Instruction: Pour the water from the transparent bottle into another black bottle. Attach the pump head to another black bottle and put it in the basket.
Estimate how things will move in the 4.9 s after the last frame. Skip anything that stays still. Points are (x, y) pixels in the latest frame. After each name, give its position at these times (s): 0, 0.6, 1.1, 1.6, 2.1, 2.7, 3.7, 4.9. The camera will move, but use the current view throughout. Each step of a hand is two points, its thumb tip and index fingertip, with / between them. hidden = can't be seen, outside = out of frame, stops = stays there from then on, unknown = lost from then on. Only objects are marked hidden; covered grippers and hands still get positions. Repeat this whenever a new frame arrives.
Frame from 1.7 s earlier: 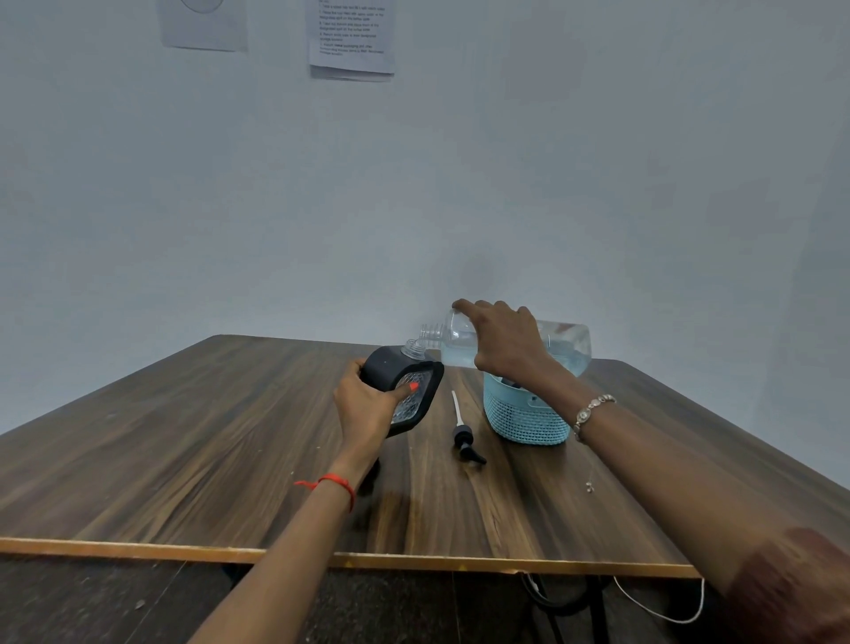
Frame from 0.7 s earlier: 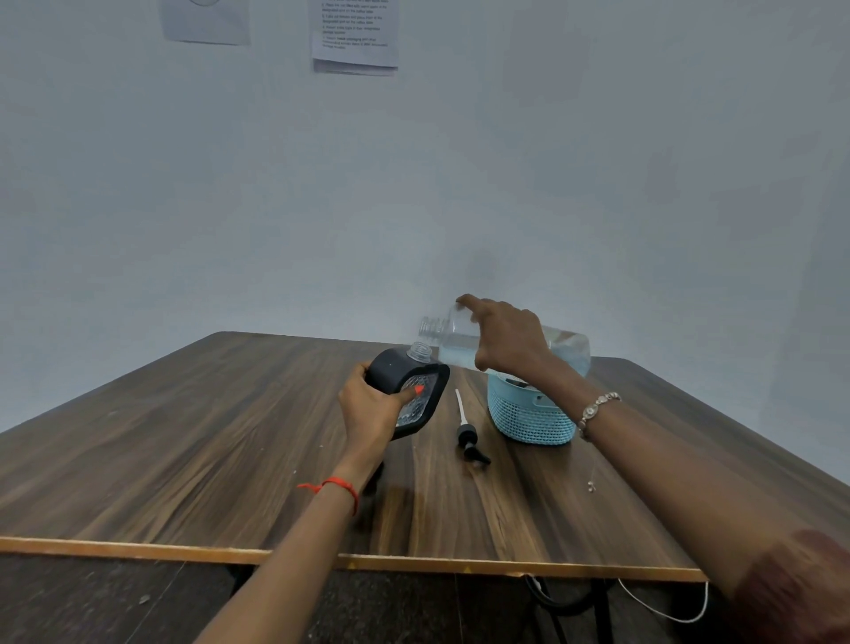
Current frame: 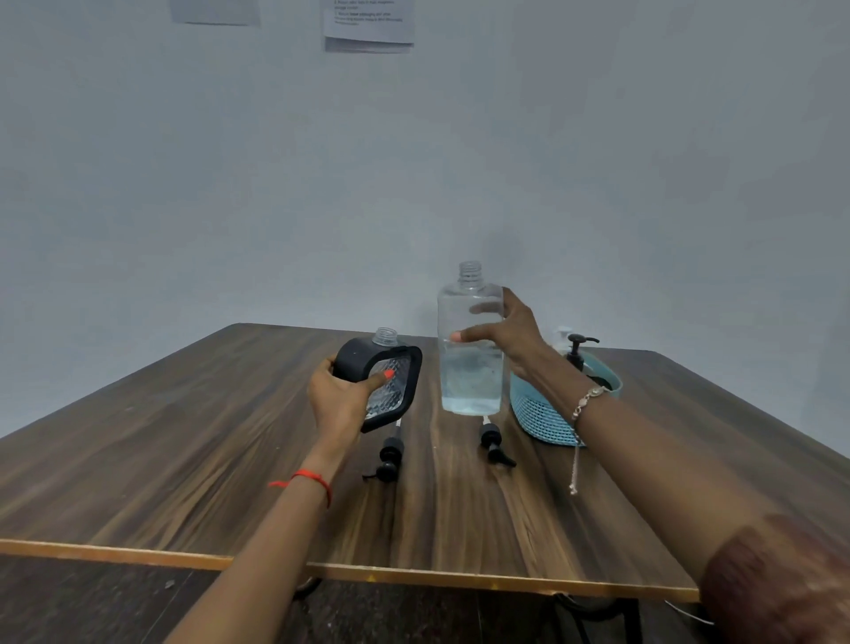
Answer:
transparent bottle: (471, 345) (457, 375) (467, 362) stops
black bottle with clear window: (379, 381) (361, 384) (347, 388) (373, 373) (424, 363) (444, 366) (463, 372) (489, 390)
black pump head with short tube: (390, 457) (390, 457) (387, 466) (440, 232) (425, 288) (447, 299) (466, 308) (494, 324)
left hand: (393, 373)/(359, 361) (373, 375)/(344, 362) (360, 378)/(328, 365) (381, 363)/(353, 348) (425, 357)/(404, 335) (445, 357)/(424, 335) (463, 366)/(445, 341) (489, 384)/(474, 357)
right hand: (455, 341)/(475, 295) (438, 370)/(477, 318) (397, 449)/(371, 451) (438, 230)/(436, 218) (417, 297)/(421, 287) (471, 321)/(458, 297) (464, 328)/(461, 312) (479, 338)/(483, 327)

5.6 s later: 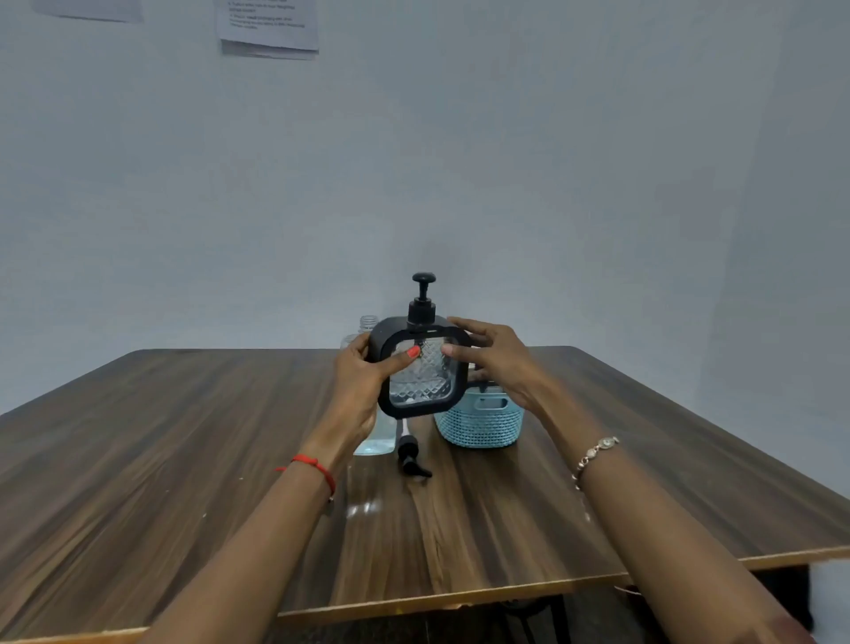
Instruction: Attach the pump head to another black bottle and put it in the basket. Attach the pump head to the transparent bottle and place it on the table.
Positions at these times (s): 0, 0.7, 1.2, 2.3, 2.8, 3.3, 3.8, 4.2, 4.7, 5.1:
black bottle with clear window: (420, 367) (469, 275) (461, 330) (460, 355) (449, 357) stops
black pump head with short tube: (422, 303) (476, 235) (464, 298) (467, 339) stops
black pump head with long tube: (408, 450) (408, 450) (408, 450) (408, 450) (408, 450) (408, 450) (407, 448) (447, 273) (435, 177) (382, 265)
left hand: (418, 352)/(404, 332) (463, 268)/(452, 248) (458, 326)/(450, 313) (449, 354)/(446, 363) (434, 328)/(433, 334) (364, 338)/(356, 315) (360, 410)/(332, 383) (371, 390)/(356, 366) (373, 376)/(356, 355) (374, 375)/(359, 351)
right hand: (440, 351)/(446, 319) (487, 275)/(489, 247) (482, 328)/(483, 310) (501, 357)/(501, 365) (517, 294)/(496, 275) (426, 437)/(390, 431) (411, 446)/(394, 432) (431, 284)/(435, 272) (421, 184)/(418, 178) (372, 274)/(372, 272)

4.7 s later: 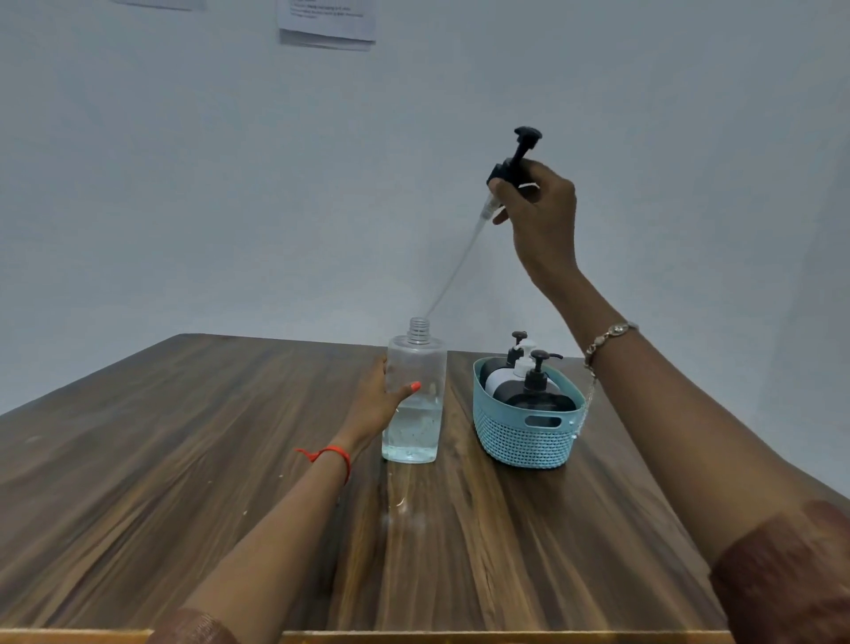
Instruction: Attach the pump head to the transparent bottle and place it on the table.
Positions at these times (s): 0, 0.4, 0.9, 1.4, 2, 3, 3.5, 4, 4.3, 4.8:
black pump head with long tube: (510, 174) (440, 265) (421, 311) stops
right hand: (496, 181)/(492, 174) (430, 275)/(429, 272) (404, 320)/(427, 324) (414, 309)/(418, 310) (400, 323)/(408, 315) (413, 319)/(414, 313) (406, 323)/(414, 323) (400, 325)/(409, 316) (411, 324)/(412, 317) (403, 325)/(409, 319)

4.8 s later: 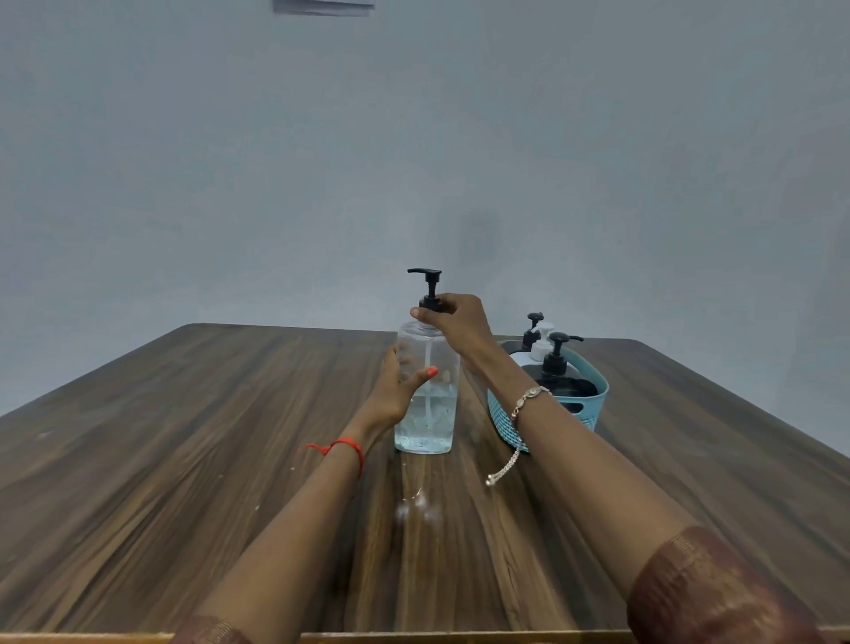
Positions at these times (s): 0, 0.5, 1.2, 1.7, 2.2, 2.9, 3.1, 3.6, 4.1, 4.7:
transparent bottle: (426, 384) (426, 384) (426, 384) (427, 382) (490, 230) (559, 314) stops
black pump head with short tube: (533, 331) (533, 331) (533, 331) (533, 331) (533, 331) (533, 331) (533, 331) (533, 331) (533, 331) (491, 318)
black pump head with long tube: (430, 299) (430, 299) (430, 301) (430, 300) (494, 151) (565, 267) stops
blue basket with pump bottles: (550, 401) (550, 401) (550, 401) (550, 401) (550, 401) (550, 401) (550, 401) (550, 401) (550, 401) (487, 406)
left hand: (438, 365)/(413, 342) (443, 362)/(419, 343) (431, 379)/(408, 351) (413, 399)/(414, 379) (478, 249)/(478, 238) (546, 320)/(549, 329) (545, 322)/(548, 329) (523, 290)/(521, 303) (517, 360)/(526, 364) (458, 378)/(470, 385)
right hand: (413, 310)/(419, 304) (410, 303)/(415, 308) (417, 324)/(435, 316) (431, 409)/(452, 364) (502, 240)/(506, 226) (574, 319)/(572, 305) (574, 322)/(572, 308) (564, 316)/(563, 323) (590, 374)/(578, 384) (547, 389)/(533, 393)

